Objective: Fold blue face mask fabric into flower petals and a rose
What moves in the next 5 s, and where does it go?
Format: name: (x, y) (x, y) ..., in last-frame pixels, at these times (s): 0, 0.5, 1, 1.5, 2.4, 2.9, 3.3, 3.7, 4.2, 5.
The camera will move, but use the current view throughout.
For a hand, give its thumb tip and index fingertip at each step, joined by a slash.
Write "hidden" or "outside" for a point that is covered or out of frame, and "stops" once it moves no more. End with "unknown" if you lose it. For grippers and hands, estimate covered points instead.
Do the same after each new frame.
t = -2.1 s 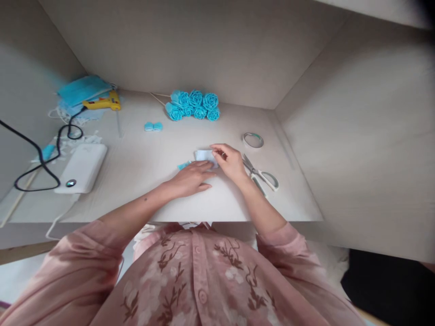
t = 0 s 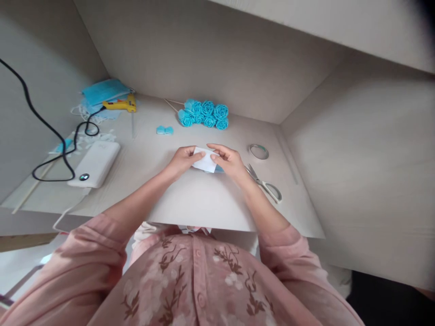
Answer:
single blue and white mask fabric square: (205, 159) (208, 153) (213, 157) (205, 159) (210, 156) (211, 156) (208, 154) (208, 157) (234, 144) (214, 162)
left hand: (208, 152)/(201, 156) (205, 151)/(200, 155) (209, 154)/(202, 155) (207, 151)/(206, 156) (212, 157)/(206, 162) (208, 151)/(200, 161) (206, 147)/(196, 153) (207, 149)/(201, 154) (215, 174)/(218, 172) (217, 172)/(215, 179)
right hand: (210, 156)/(206, 146) (216, 152)/(213, 143) (215, 153)/(216, 139) (212, 162)/(208, 148) (219, 151)/(217, 156) (219, 152)/(218, 156) (220, 151)/(215, 147) (217, 159)/(211, 151) (235, 143)/(236, 143) (216, 163)/(211, 156)

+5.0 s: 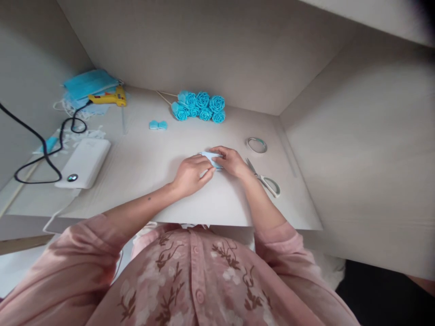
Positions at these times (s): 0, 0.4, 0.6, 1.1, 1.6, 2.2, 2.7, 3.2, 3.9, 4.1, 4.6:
stack of blue mask fabric squares: (215, 165) (215, 165) (212, 161) (214, 166) (207, 157) (207, 155) (204, 155) (203, 157) (203, 157) (206, 159) (207, 156)
left hand: (214, 168)/(212, 175) (214, 177)/(216, 174) (213, 179)/(212, 177) (212, 174)/(208, 178) (205, 157)/(200, 143) (200, 158)/(201, 149) (202, 159)/(202, 147) (202, 153)/(199, 154) (203, 152)/(199, 153) (205, 155)/(203, 152) (204, 154)/(202, 149)
right hand: (214, 159)/(208, 151) (214, 158)/(209, 150) (212, 158)/(209, 143) (212, 164)/(211, 162) (207, 155)/(206, 141) (207, 158)/(205, 141) (205, 160)/(203, 154) (207, 156)/(205, 152) (206, 156)/(208, 155) stops

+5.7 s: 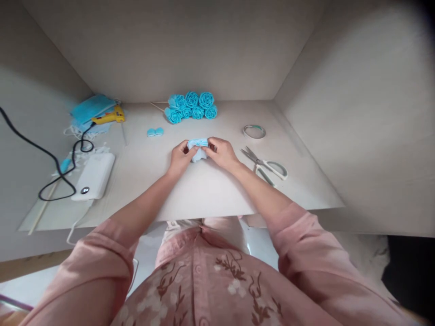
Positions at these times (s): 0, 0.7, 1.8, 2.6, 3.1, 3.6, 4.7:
right hand: (203, 148)/(211, 151) (204, 149)/(199, 150) (293, 131)/(290, 135) unknown

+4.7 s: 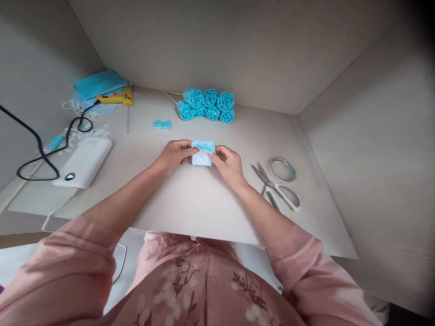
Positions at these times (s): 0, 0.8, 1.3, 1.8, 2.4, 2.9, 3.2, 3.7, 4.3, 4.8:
stack of blue mask fabric squares: (203, 151) (199, 146) (196, 151) (191, 158) (194, 161) (193, 170) (194, 164) (190, 163) (195, 165) (196, 163)
left hand: (201, 151)/(197, 152) (194, 142)/(195, 142) (197, 145)/(198, 146) (196, 134)/(199, 147) (199, 139)/(200, 151) (204, 147)/(211, 148) (201, 149)/(205, 142) (199, 145)/(203, 142) (199, 138)/(209, 145) (201, 150)/(205, 143)
right hand: (210, 153)/(209, 155) (217, 146)/(209, 150) (206, 156)/(204, 148) (205, 158)/(201, 151) (206, 160)/(202, 149) (207, 158)/(206, 144) (208, 156)/(207, 146) (196, 169)/(190, 157) (208, 159)/(202, 146) (209, 156)/(207, 148)

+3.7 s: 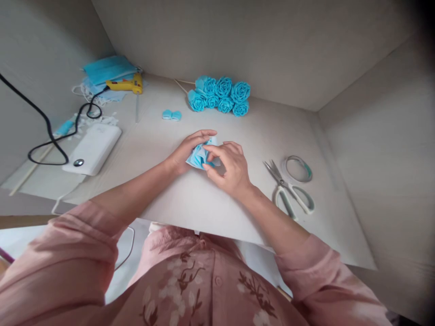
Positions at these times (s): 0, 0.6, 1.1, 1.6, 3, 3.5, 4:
stack of blue mask fabric squares: (200, 156) (205, 158) (207, 156) (205, 156) (206, 161) (208, 155) (212, 167)
left hand: (211, 138)/(215, 134) (212, 129)/(221, 138) (213, 143)/(217, 135) (213, 138)/(216, 135) (214, 137)/(221, 139) (213, 136)/(218, 134) (219, 143)/(227, 143)
right hand: (207, 162)/(201, 150) (220, 152)/(214, 138) (221, 149)/(219, 141) (215, 153)/(215, 157) (217, 150)/(219, 156) (218, 150)/(218, 151) (219, 145)/(225, 156)

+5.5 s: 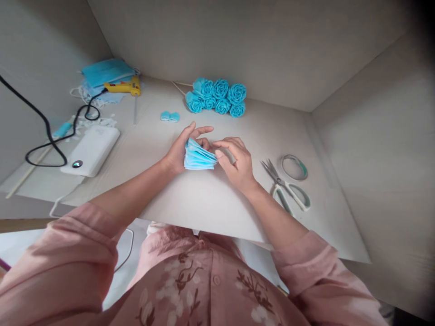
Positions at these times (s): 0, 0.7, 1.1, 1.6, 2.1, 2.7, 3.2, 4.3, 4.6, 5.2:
left hand: (195, 115)/(215, 128) (199, 117)/(215, 128) (203, 128)/(218, 133) (206, 139)/(210, 124) (208, 139)/(212, 128) (210, 133)/(216, 132) (212, 147)/(217, 133) (214, 138)/(218, 135) (207, 148)/(213, 132) (206, 144)/(210, 129)
right hand: (217, 152)/(212, 148) (212, 157)/(214, 164) (220, 150)/(219, 157) (224, 145)/(220, 141) (215, 152)/(211, 153) (219, 149)/(217, 153) (220, 147)/(218, 149) (216, 149)/(216, 153) (217, 149)/(215, 150) (208, 157)/(209, 159)

